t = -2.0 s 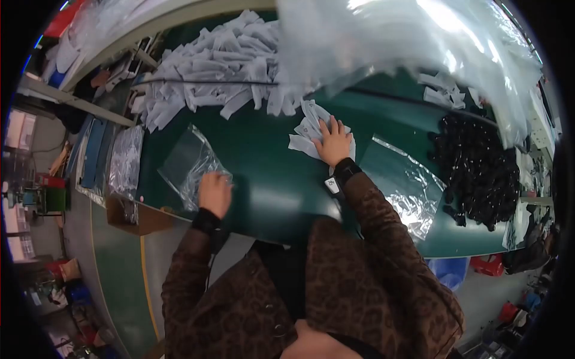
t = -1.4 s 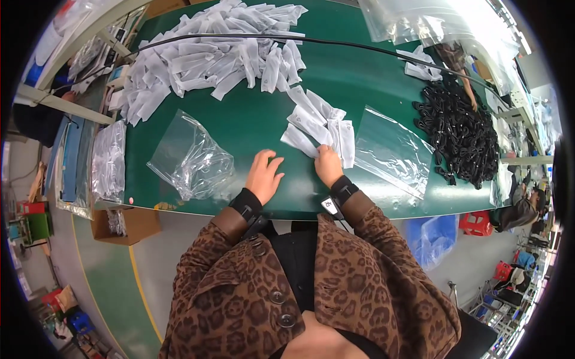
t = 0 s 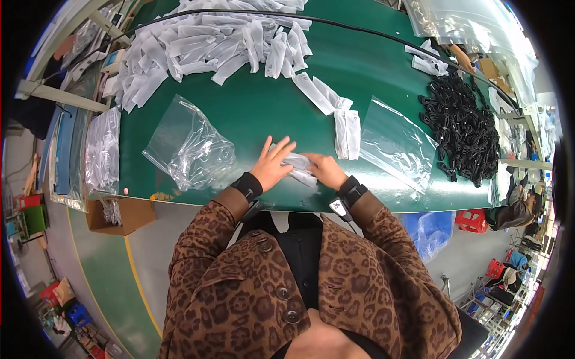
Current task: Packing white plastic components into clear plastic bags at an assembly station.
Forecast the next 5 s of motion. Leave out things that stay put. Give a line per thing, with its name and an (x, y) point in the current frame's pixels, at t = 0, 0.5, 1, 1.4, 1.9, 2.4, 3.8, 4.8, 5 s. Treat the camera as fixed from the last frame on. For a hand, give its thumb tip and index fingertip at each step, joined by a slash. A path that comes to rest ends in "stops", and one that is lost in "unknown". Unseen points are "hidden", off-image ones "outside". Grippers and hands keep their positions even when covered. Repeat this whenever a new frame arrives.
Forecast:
white sleeved component: (296, 162) (303, 167) (300, 170) (299, 170) (301, 176) hidden hidden hidden hidden
white sleeved component: (313, 93) (307, 100) (301, 159) (302, 158) (305, 168) hidden hidden hidden hidden
white sleeved component: (332, 95) (332, 95) (324, 94) (292, 114) (306, 159) hidden hidden hidden hidden
white sleeved component: (341, 135) (341, 135) (341, 135) (341, 135) (342, 124) (298, 143) hidden hidden hidden
left hand: (287, 168)/(291, 163) (286, 176)/(294, 161) (281, 181)/(293, 161) (281, 179)/(293, 154) (280, 184)/(297, 160) (283, 181)/(299, 156) (290, 184)/(299, 158) (296, 177)/(302, 152) (296, 178)/(299, 153)
right hand: (306, 168)/(305, 154) (318, 121)/(319, 117) (338, 103)/(342, 97) (313, 124)/(311, 116) (335, 146)/(340, 142) (307, 157)/(302, 145) (322, 146)/(322, 134) (311, 159)/(314, 141) (308, 165)/(309, 141)

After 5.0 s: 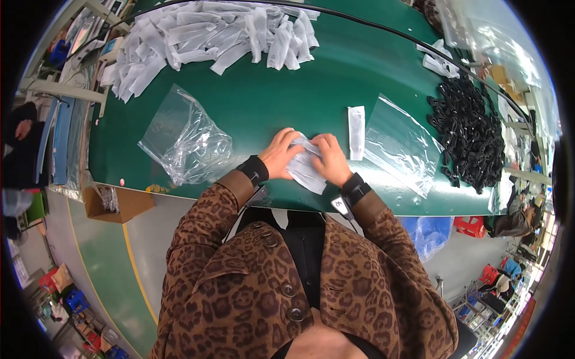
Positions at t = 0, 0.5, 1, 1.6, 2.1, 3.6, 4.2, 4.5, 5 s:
clear plastic bag: (185, 138) (185, 138) (182, 138) (174, 142) (163, 131) stops
bundle of white sleeved components: (306, 167) (300, 148) (218, 145) (159, 126) (148, 126) stops
white sleeved component: hidden hidden hidden hidden hidden (332, 120) (302, 172) (315, 187) (319, 190)
white sleeved component: hidden hidden hidden hidden hidden (298, 118) (299, 123) (304, 147) (314, 171)
left hand: (296, 173)/(302, 148) (237, 160)/(218, 143) (193, 162)/(194, 153) (198, 172)/(201, 159) (184, 192)/(175, 177) (300, 148)/(290, 128) (293, 190)/(290, 180) (298, 195)/(301, 186) (304, 185)/(309, 180)
right hand: (311, 161)/(312, 137) (309, 166)/(311, 135) (222, 169)/(221, 138) (166, 133)/(172, 107) (259, 67)/(265, 57) (341, 109)/(334, 105) (308, 104)/(297, 99) (325, 150)/(330, 148) (321, 175)/(331, 176)

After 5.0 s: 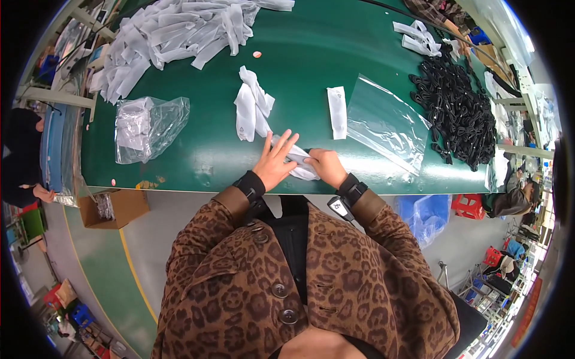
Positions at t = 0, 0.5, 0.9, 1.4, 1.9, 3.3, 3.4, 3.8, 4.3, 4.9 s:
clear plastic bag: (149, 128) (149, 128) (149, 128) (149, 128) (149, 128) (149, 128) (149, 128) (149, 128) (142, 130) (124, 142)
white sleeved component: (337, 112) (323, 109) (295, 159) (297, 161) hidden hidden hidden hidden hidden hidden
bundle of white sleeved components: (134, 126) (134, 126) (134, 126) (134, 126) (134, 126) (134, 126) (134, 126) (134, 126) (134, 126) (124, 136)
white sleeved component: (296, 154) (305, 162) (303, 172) (302, 172) hidden hidden hidden hidden hidden hidden
white sleeved component: (257, 88) (257, 88) (257, 88) (270, 102) (295, 156) hidden hidden hidden hidden hidden
bundle of white sleeved components: hidden hidden hidden hidden (300, 172) (290, 164) (290, 166) (287, 161) (250, 145) (163, 137)
left hand: (288, 169)/(293, 164) (283, 180)/(293, 160) (282, 182)/(292, 164) (285, 187)/(290, 158) (286, 187)/(289, 162) (291, 180)/(285, 147) (289, 183)/(288, 151) (289, 174)/(286, 149) (161, 152)/(152, 146) (135, 168)/(136, 165)
right hand: (305, 159)/(315, 159) (324, 124)/(337, 115) (302, 156)/(295, 148) (277, 87)/(267, 82) (300, 148)/(299, 141) (294, 183)/(287, 144) (295, 183)/(288, 145) (299, 174)/(291, 144) (261, 163)/(255, 128) (158, 131)/(160, 138)

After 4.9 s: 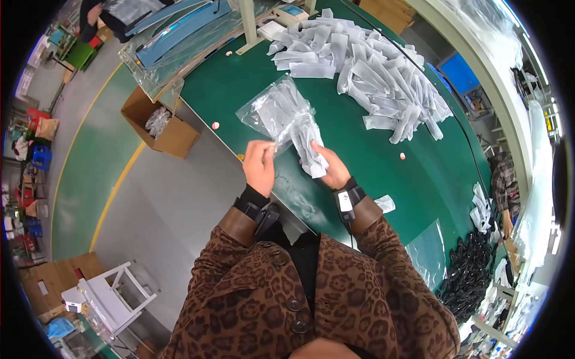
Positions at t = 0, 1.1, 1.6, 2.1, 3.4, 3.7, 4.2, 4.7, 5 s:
clear plastic bag: (277, 115) (272, 122) (272, 129) (267, 126) (274, 131) stops
bundle of white sleeved components: (308, 148) (262, 129) (249, 133) (240, 122) (253, 138) (252, 138) (252, 134) stops
left hand: (271, 148)/(273, 146) (283, 156)/(287, 146) (284, 169)/(289, 159) (284, 172)/(289, 162) (260, 119)/(261, 101) (263, 117)/(263, 98) (247, 111)/(245, 97) stops
right hand: (313, 142)/(301, 144) (266, 141)/(269, 127) (253, 152)/(259, 124) (244, 129)/(247, 107) (267, 132)/(269, 128) (267, 133)/(270, 127) (267, 127)/(273, 126) (255, 132)/(258, 125) (257, 128)/(261, 123)

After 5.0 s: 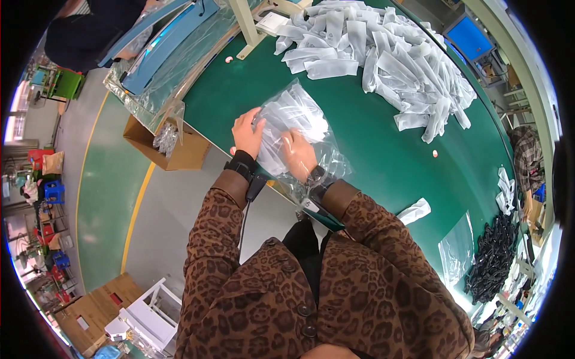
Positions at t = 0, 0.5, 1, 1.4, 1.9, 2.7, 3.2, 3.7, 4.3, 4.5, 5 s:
clear plastic bag: (298, 139) (290, 137) (285, 130) (293, 137) stops
white sleeved component: (413, 212) (413, 212) (413, 212) (413, 212) (413, 212) (413, 212) (413, 212) (413, 212) (405, 210) (393, 231) (397, 231)
bundle of white sleeved components: (272, 151) (261, 144) hidden hidden hidden hidden hidden hidden hidden hidden hidden
white sleeved component: hidden hidden hidden hidden hidden (406, 200) (378, 225) (378, 218) (369, 240) (374, 242) (375, 240)
white sleeved component: hidden hidden hidden hidden hidden hidden (397, 193) (383, 208) (378, 232) stops
white sleeved component: hidden hidden hidden hidden hidden (453, 206) (453, 206) (453, 206) (453, 206) (453, 206) (434, 198)
white sleeved component: hidden hidden hidden (439, 117) (432, 135) (440, 164) stops
white sleeved component: hidden hidden hidden hidden (396, 129) (401, 143) stops
left hand: (264, 123)/(260, 112) (312, 194)/(312, 182) (298, 198)/(297, 196) (311, 227)/(311, 226) (355, 230)/(359, 227) (405, 209)/(401, 197) (365, 225)/(365, 216) (366, 215)/(373, 209) (354, 233)/(369, 226) (363, 232)/(379, 225) (361, 235)/(378, 223)
right hand: (280, 145)/(283, 138) (276, 170)/(283, 163) (259, 162)/(258, 148) (400, 134)/(402, 127) (407, 145)/(411, 141) (427, 187)/(418, 182) (416, 196)/(416, 187) (397, 215)/(396, 210) (402, 221)/(403, 218) (393, 224)/(392, 220) (416, 187)/(416, 181)

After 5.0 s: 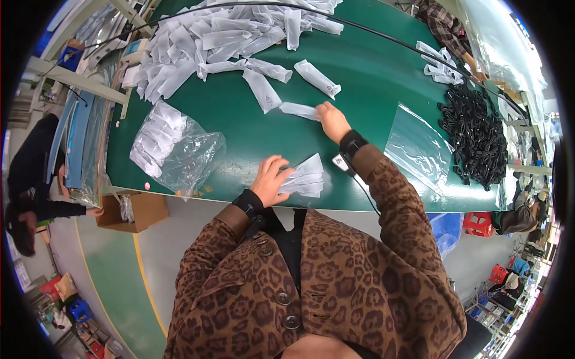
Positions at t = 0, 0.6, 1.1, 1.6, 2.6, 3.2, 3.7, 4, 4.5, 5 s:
clear plastic bag: (176, 149) (176, 149) (176, 149) (176, 149) (176, 149) (171, 147) (168, 144) (164, 138) stops
white sleeved component: (300, 111) (318, 153) hidden hidden hidden hidden hidden hidden hidden hidden
white sleeved component: (317, 79) (312, 72) (307, 111) (314, 150) hidden hidden hidden hidden hidden hidden
bundle of white sleeved components: hidden (311, 176) (299, 176) (309, 177) (302, 173) (222, 172) (165, 123) (158, 119) (152, 120) (152, 120)
white sleeved component: (261, 91) (261, 91) (261, 91) (261, 91) (261, 91) (261, 91) (261, 91) (261, 91) (261, 91) (242, 111)
left hand: (288, 192)/(293, 171) (292, 194)/(300, 172) (281, 190)/(287, 161) (293, 192)/(300, 161) (301, 172)/(297, 157) (190, 170)/(184, 162) (193, 174)/(193, 167) (179, 169)/(179, 163) (187, 183)/(184, 176) (237, 126)/(226, 108)
right hand: (322, 116)/(317, 111) (313, 69)/(309, 65) (315, 101)/(317, 107) (325, 150)/(330, 142) (307, 188)/(301, 159) (239, 184)/(227, 152) (163, 141)/(161, 110) (175, 154)/(177, 126) (227, 121)/(228, 117) (249, 93)/(253, 92)

